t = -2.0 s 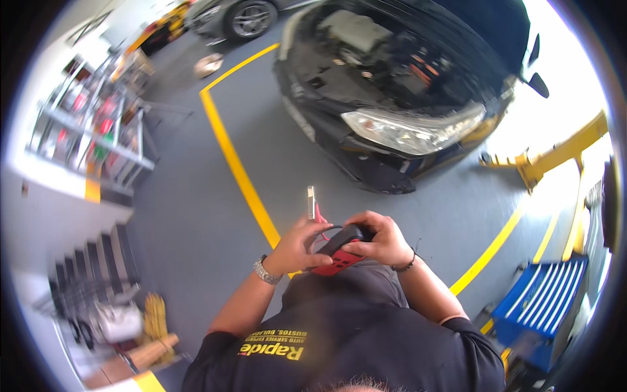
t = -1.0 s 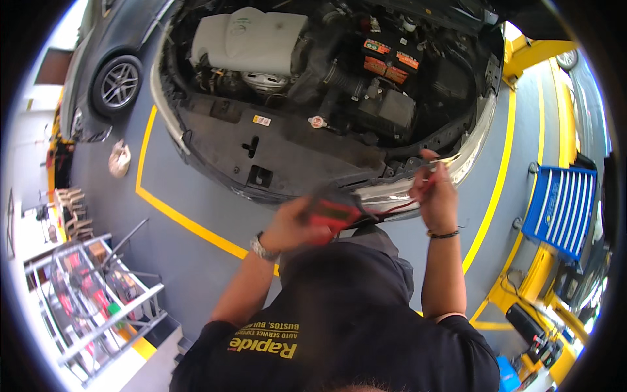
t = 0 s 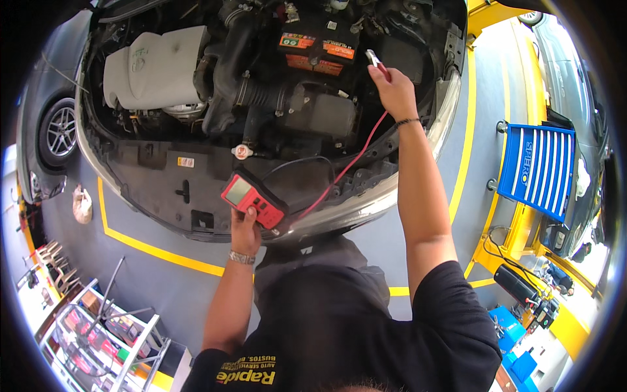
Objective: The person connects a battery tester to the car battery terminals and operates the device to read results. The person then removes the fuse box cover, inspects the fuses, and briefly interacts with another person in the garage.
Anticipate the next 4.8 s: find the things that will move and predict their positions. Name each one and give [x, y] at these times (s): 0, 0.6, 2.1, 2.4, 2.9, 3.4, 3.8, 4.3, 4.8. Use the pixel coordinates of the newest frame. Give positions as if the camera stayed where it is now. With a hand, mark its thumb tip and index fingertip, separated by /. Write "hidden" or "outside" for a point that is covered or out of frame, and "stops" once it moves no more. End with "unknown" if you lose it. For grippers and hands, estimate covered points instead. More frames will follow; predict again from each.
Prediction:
red handheld battery tester: [253, 199] [280, 204] [267, 211] [264, 216] [266, 211] [255, 189] [246, 163] [221, 167] [220, 107]
red tester clamp: [379, 67] [356, 42] [302, 27] [300, 17] [283, 9] [294, 14] stops
black tester clamp: hidden hidden hidden hidden hidden hidden [308, 87] [410, 56] [406, 77]
left hand: [251, 208]/[244, 193] [280, 215]/[270, 197] [271, 222]/[260, 203] [270, 228]/[258, 209] [273, 225]/[263, 205] [243, 201]/[247, 173] [242, 177]/[237, 121] [193, 175]/[212, 146] [203, 117]/[222, 93]
right hand: [371, 67]/[383, 79] [349, 41]/[352, 52] [296, 27]/[300, 39] [293, 15]/[302, 27] [283, 8]/[300, 15] [307, 83]/[304, 76] [340, 97]/[327, 81] [426, 69]/[438, 51] [421, 77]/[424, 61]

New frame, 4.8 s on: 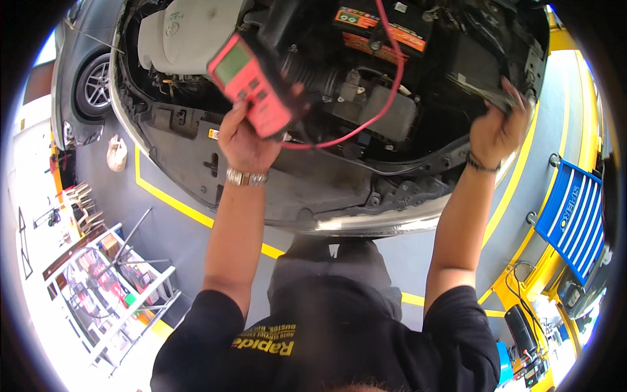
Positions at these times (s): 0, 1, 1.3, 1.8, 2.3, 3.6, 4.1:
red handheld battery tester: [253, 86] [305, 57] [314, 58] [322, 61] [329, 59] [306, 54] [279, 56]
black tester clamp: [487, 94] [463, 47] [440, 39] [433, 34] [430, 25] [422, 27] [422, 27]
left hand: [230, 98]/[258, 69] [277, 85]/[329, 47] [286, 87]/[335, 50] [296, 91]/[339, 53] [301, 78]/[339, 49] [276, 85]/[290, 57] [257, 101]/[264, 77]
right hand: [500, 96]/[508, 79] [488, 56]/[452, 58] [438, 43]/[445, 55] [428, 34]/[440, 48] [419, 24]/[439, 43] [307, 91]/[341, 41] [297, 86]/[321, 48]

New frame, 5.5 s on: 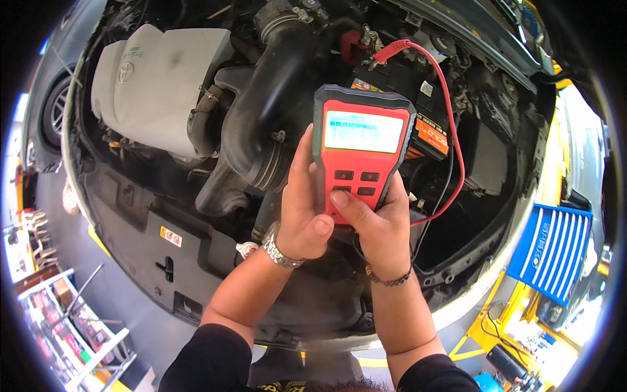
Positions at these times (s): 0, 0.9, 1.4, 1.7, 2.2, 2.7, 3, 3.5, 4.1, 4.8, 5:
red handheld battery tester: [359, 152] [364, 161] [365, 159] [367, 159] [367, 161] [369, 163] [366, 164] [364, 164] [356, 164] [379, 170] [386, 171]
left hand: [327, 225]/[315, 126] [348, 217]/[330, 132] [347, 204]/[332, 136] [350, 204]/[331, 134] [348, 203]/[332, 136] [342, 206]/[333, 138] [342, 208]/[330, 140] [338, 206]/[330, 143] [333, 209]/[333, 153] [359, 213]/[337, 142] [365, 220]/[342, 140]
right hand: [334, 192]/[352, 152] [341, 196]/[365, 153] [340, 192]/[362, 159] [340, 191]/[361, 158] [372, 186]/[366, 157] [339, 194]/[360, 160] [337, 197]/[361, 161] [333, 199]/[359, 166] [329, 202]/[358, 167] [348, 204]/[374, 170] [358, 204]/[383, 173]

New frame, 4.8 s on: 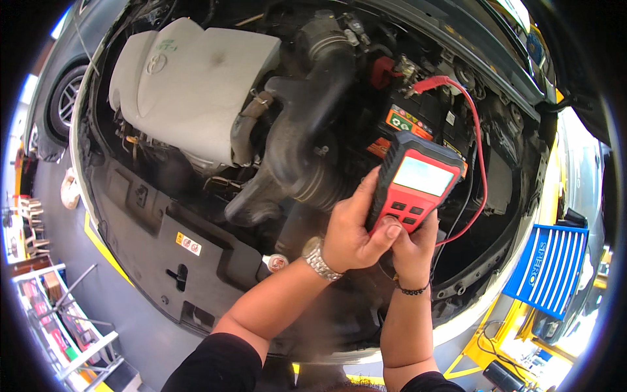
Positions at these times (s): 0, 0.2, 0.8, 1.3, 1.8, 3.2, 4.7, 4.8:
red handheld battery tester: [413, 189] [420, 190] [426, 196] [417, 192] [410, 188] [393, 183] stops
left hand: [397, 227]/[378, 161] [404, 233]/[384, 160] [410, 238]/[390, 165] [402, 237]/[382, 161] [395, 231]/[376, 161] [379, 223]/[367, 163] [381, 223]/[350, 146] [381, 223]/[347, 144]
right hand: [382, 219]/[406, 189] [390, 220]/[412, 192] [411, 225]/[423, 193] [398, 224]/[411, 190] [384, 219]/[402, 186] [371, 214]/[393, 183] [372, 213]/[393, 179] [374, 213]/[396, 178]

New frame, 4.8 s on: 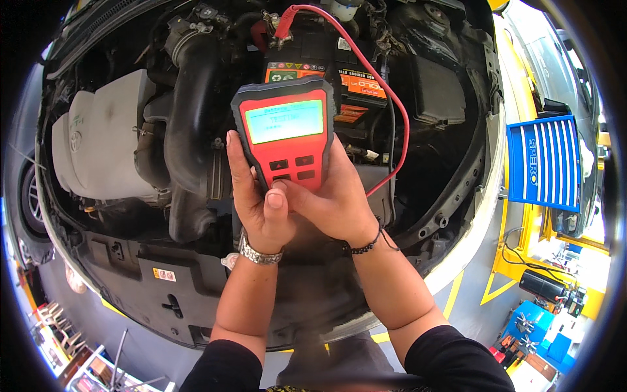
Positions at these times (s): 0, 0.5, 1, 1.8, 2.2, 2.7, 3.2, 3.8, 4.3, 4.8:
left hand: [275, 193]/[223, 130] [261, 189]/[212, 131] [264, 191]/[225, 126] [288, 184]/[229, 126] [290, 184]/[231, 125] [292, 184]/[233, 126] [293, 183]/[230, 124] [294, 184]/[234, 125] [295, 185]/[238, 128] [294, 184]/[238, 129]
right hand: [277, 184]/[297, 135] [280, 186]/[324, 106] [282, 187]/[330, 99] [286, 187]/[327, 102] [284, 184]/[333, 98] stops

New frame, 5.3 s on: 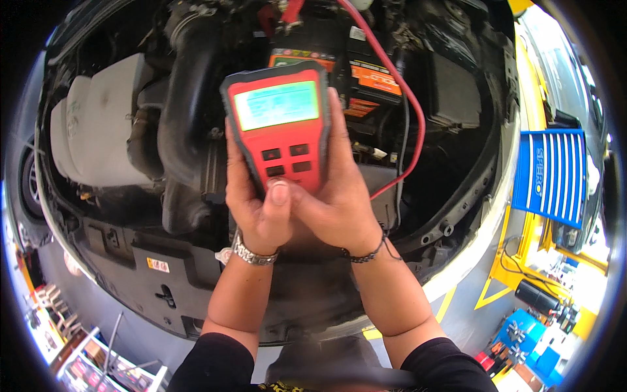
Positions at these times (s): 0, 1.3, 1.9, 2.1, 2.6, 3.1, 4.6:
red handheld battery tester: [280, 129] [271, 129] [441, 263] [519, 152] [460, 85] [423, 129] [486, 102]
left hand: [280, 185]/[231, 122] [267, 189]/[232, 121] [295, 276]/[301, 178] [338, 261]/[335, 182] [369, 221]/[356, 188] [379, 231]/[353, 211] [140, 233]/[141, 232]
right hand: [280, 186]/[337, 93] [272, 187]/[331, 98] [372, 221]/[466, 143] [514, 155]/[504, 135] [461, 93]/[487, 90] [372, 346]/[377, 326] [450, 99]/[501, 103]

